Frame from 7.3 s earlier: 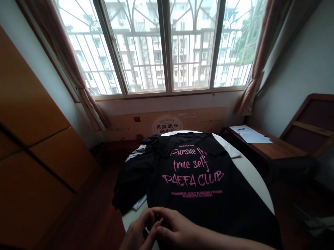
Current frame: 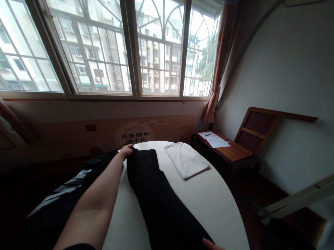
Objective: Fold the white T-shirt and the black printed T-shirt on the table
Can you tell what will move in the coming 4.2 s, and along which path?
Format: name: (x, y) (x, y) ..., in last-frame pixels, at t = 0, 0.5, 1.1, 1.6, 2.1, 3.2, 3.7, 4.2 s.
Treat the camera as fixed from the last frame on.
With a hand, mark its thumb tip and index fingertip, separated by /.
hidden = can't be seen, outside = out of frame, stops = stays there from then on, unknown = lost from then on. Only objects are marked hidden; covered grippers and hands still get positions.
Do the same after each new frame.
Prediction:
black T-shirt with pink print: (159, 194) (161, 211) (170, 230) outside outside (137, 204) (137, 199) (145, 197)
left hand: (135, 150)/(135, 143) (139, 195)/(140, 199) outside outside unknown

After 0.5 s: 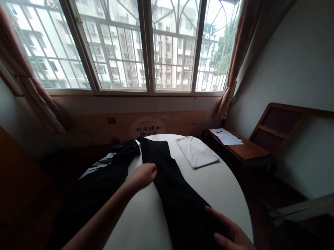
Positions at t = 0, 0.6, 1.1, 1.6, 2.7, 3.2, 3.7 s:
black T-shirt with pink print: (173, 186) (180, 201) (183, 213) (160, 216) (153, 182) (152, 178) (158, 179)
left hand: (154, 174)/(155, 178) outside/(197, 249) outside outside (189, 207)/(187, 188) (188, 208)/(187, 188) unknown
right hand: (215, 234)/(205, 209) (223, 223)/(213, 198) (229, 216)/(216, 188) outside (157, 146)/(159, 148) (160, 141)/(160, 138) (166, 143)/(166, 143)

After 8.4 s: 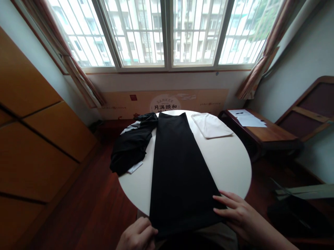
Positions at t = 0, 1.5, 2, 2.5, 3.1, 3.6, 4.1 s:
black T-shirt with pink print: (178, 167) hidden hidden (175, 145) (173, 147) (173, 144) (176, 141)
right hand: (225, 220)/(213, 214) (212, 125)/(215, 122) (222, 126)/(220, 124) (211, 122)/(209, 118) (179, 121)/(183, 114) (184, 121)/(178, 118) (186, 115)/(184, 109)

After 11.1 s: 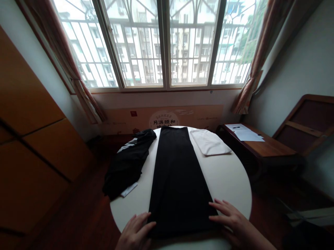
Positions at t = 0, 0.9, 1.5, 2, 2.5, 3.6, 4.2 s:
black T-shirt with pink print: (178, 177) (177, 176) (178, 180) (179, 188) (177, 176) (176, 154) (176, 157)
left hand: (146, 235)/(156, 224) (138, 235)/(155, 218) (146, 240)/(152, 237) unknown
right hand: (223, 228)/(209, 220) (223, 228)/(209, 218) (220, 234)/(214, 233) outside (222, 215)/(220, 209) (187, 132)/(186, 132) (187, 135)/(187, 132)

